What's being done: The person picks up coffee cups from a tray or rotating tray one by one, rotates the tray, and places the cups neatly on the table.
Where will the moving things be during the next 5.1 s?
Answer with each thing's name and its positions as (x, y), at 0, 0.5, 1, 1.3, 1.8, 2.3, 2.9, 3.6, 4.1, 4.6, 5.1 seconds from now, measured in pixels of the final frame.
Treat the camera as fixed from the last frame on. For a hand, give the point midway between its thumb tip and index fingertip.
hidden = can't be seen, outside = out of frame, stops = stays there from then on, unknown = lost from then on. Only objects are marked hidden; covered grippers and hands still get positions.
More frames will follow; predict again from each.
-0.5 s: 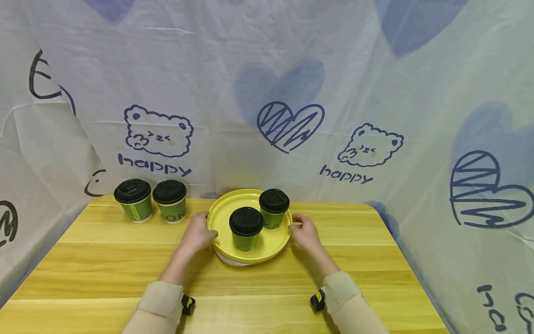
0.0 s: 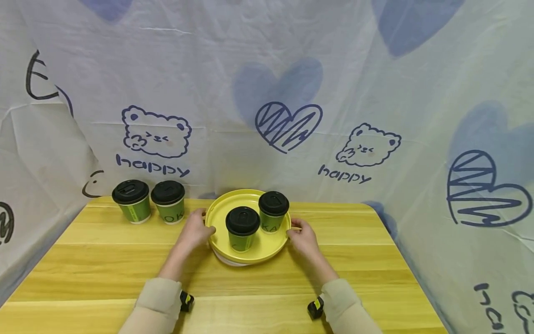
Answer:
green coffee cup with black lid: (242, 228) (239, 227) (237, 226) (235, 225) (233, 224) (233, 222) stops
green coffee cup with black lid: (273, 211) (273, 212) (272, 215) (271, 216) (271, 218) (271, 220) stops

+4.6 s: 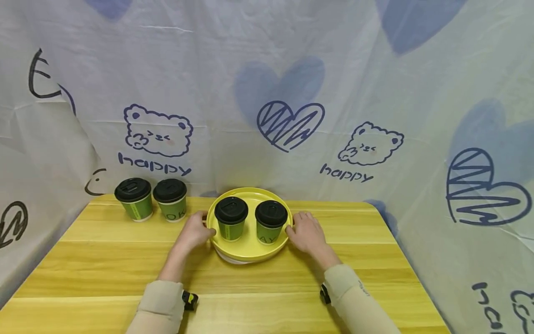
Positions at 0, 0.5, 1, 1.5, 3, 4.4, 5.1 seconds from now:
green coffee cup with black lid: (231, 218) (231, 218) (231, 218) (231, 218) (230, 217) (210, 206) (182, 211)
left hand: (212, 219) (212, 218) (213, 213) (223, 212) (228, 213) (208, 205) (181, 208)

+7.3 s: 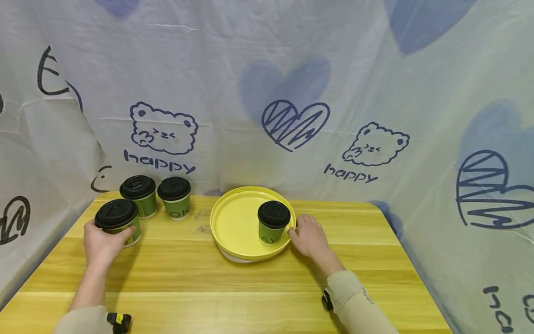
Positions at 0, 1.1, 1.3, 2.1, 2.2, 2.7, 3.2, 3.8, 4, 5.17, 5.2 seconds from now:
left hand: (123, 220) (113, 212) (117, 209) (167, 205) (173, 205) (197, 209) (209, 218) (214, 219) stops

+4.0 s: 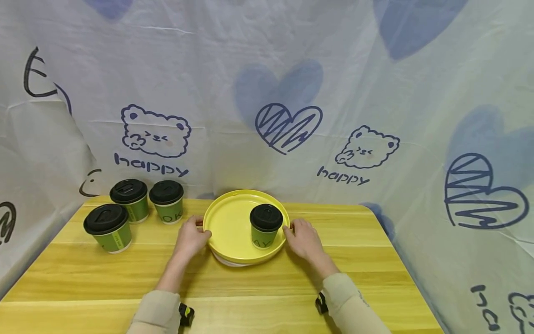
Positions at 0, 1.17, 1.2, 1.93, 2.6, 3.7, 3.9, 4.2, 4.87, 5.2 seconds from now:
green coffee cup with black lid: (265, 225) (261, 228) (261, 228) (258, 229) (255, 230) (248, 231) (247, 231) (246, 230) (241, 230) (240, 230)

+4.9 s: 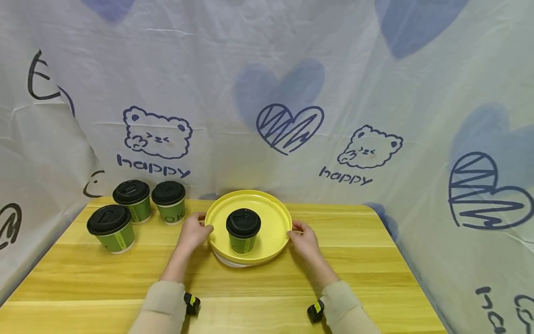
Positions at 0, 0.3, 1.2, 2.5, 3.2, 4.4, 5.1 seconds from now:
green coffee cup with black lid: (243, 230) (242, 230) (238, 229) (232, 225) (230, 222) stops

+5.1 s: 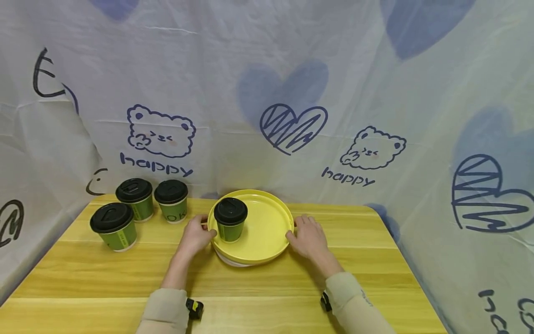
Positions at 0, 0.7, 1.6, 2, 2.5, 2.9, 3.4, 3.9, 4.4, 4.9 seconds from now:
green coffee cup with black lid: (230, 219) (230, 219) (231, 218) (231, 218) (230, 218) (228, 215) (220, 210) (206, 208) (186, 212) (170, 218)
left hand: (212, 220) (210, 216) (228, 213) (228, 214) (227, 213) (226, 210) (219, 206) (205, 204) (186, 209) (170, 214)

